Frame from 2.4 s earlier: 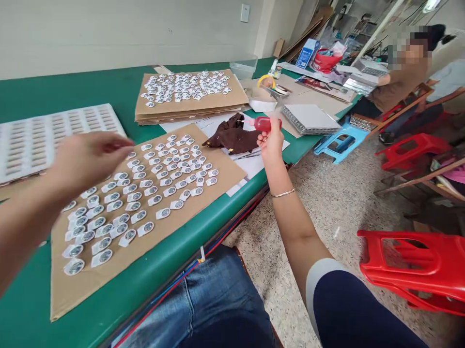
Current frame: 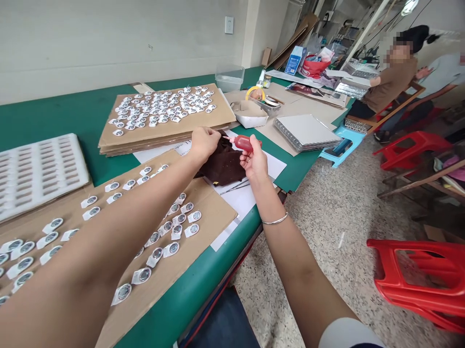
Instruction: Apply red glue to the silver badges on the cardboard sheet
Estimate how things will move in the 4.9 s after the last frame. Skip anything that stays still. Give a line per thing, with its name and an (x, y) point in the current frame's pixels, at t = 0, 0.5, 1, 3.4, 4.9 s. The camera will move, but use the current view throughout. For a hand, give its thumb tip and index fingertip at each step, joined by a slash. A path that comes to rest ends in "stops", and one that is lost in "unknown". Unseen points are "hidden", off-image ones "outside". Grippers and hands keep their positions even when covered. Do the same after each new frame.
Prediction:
red glue squeeze bottle: (246, 143) (244, 137) (235, 143) outside (12, 243)
right hand: (253, 135)/(246, 145) (248, 137)/(242, 138) (230, 148)/(235, 132) outside outside/(19, 240)

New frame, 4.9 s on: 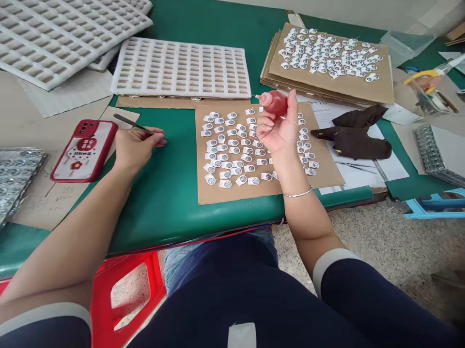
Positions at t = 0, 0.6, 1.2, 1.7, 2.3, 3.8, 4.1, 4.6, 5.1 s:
red glue squeeze bottle: (277, 103) (265, 108) (266, 100) (258, 104) (258, 109) (232, 136) stops
metal tweezers: (134, 124) (126, 122) (196, 159) (204, 171) (207, 175) (220, 195) stops
left hand: (165, 134)/(163, 133) (162, 133)/(164, 135) (218, 160)/(221, 155) (217, 169)/(225, 159) (216, 172)/(227, 163) (224, 180)/(228, 177) stops
right hand: (295, 85)/(270, 104) (286, 87)/(264, 101) (280, 72)/(261, 98) (261, 81)/(251, 107) (261, 91)/(252, 111) (215, 143)/(227, 140) stops

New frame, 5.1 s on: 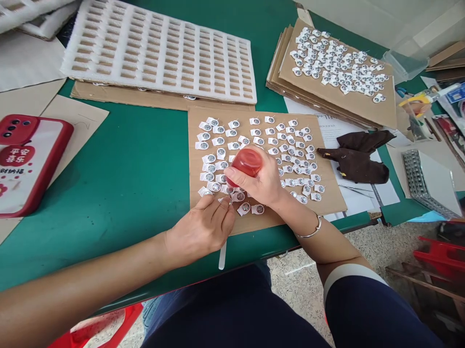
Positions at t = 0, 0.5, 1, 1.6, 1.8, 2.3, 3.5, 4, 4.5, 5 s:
red glue squeeze bottle: (246, 165) (245, 165) (246, 164) (248, 163) (248, 162) (249, 161) (318, 179) (311, 183) (285, 167) (274, 171)
metal tweezers: (225, 240) (224, 239) (224, 239) (224, 239) (224, 238) (222, 237) (198, 191) (202, 190) (206, 190) (204, 196)
left hand: (228, 215)/(233, 208) (228, 215)/(234, 209) (229, 215)/(233, 209) (228, 214)/(233, 208) (226, 214)/(232, 207) (226, 213)/(231, 207) (224, 194)/(226, 189) (219, 194)/(220, 191) (227, 192)/(227, 190) (225, 195)/(227, 192)
right hand: (223, 173)/(237, 166) (223, 173)/(237, 166) (224, 171)/(238, 165) (225, 170)/(240, 163) (226, 170)/(241, 162) (228, 167)/(241, 161) (337, 173)/(313, 167) (328, 178)/(308, 167) (279, 164)/(280, 159) (264, 171)/(268, 164)

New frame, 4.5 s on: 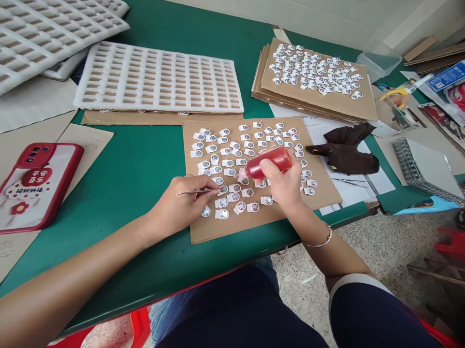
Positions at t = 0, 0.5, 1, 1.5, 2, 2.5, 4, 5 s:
red glue squeeze bottle: (267, 163) (260, 168) (256, 170) (253, 171) (253, 173) (252, 174) (252, 175) (250, 177)
metal tweezers: (200, 191) (199, 197) (198, 200) (199, 201) (198, 202) (198, 201) (199, 195) (200, 193)
right hand: (261, 161)/(263, 157) (251, 169)/(255, 163) (245, 174)/(251, 166) (242, 174)/(249, 166) (242, 176)/(249, 169) (241, 178)/(247, 171) (241, 179)/(247, 173) (239, 182)/(244, 174)

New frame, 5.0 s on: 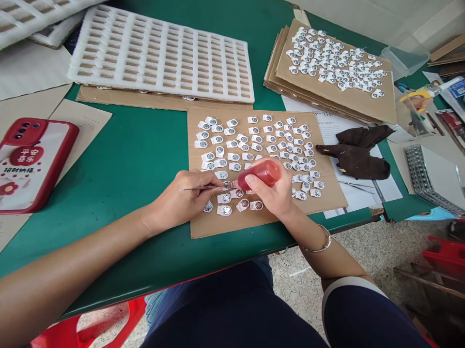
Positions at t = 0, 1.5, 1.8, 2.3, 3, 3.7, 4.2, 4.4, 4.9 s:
red glue squeeze bottle: (259, 175) (251, 140) (247, 144) (238, 149) (237, 150) (238, 149) stops
metal tweezers: (203, 188) (204, 203) (205, 203) (215, 218) stops
left hand: (221, 189)/(224, 188) (214, 191)/(224, 185) (214, 192)/(223, 187) (217, 195)/(217, 199) (217, 195)/(218, 199) (217, 194)/(218, 199) (218, 194)/(220, 194) (218, 195)/(221, 191) (217, 193)/(220, 195)
right hand: (247, 178)/(252, 170) (236, 133)/(245, 141) (229, 141)/(239, 145) (218, 153)/(229, 151) (218, 153)/(229, 150) (219, 152)/(230, 149) (220, 150)/(233, 147) (221, 150)/(235, 147) (219, 154)/(235, 148)

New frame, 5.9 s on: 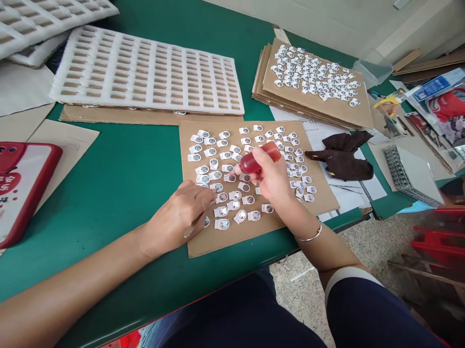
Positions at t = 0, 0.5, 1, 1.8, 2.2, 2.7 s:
red glue squeeze bottle: (258, 159) (252, 169) (249, 171) stops
metal tweezers: (200, 217) (200, 219) (201, 224) (200, 223) (199, 220) (193, 209)
right hand: (254, 150)/(252, 159) (240, 168)/(244, 167) (236, 174)/(240, 168) (233, 181)/(239, 172) (233, 180)/(239, 173) (238, 174)/(242, 170)

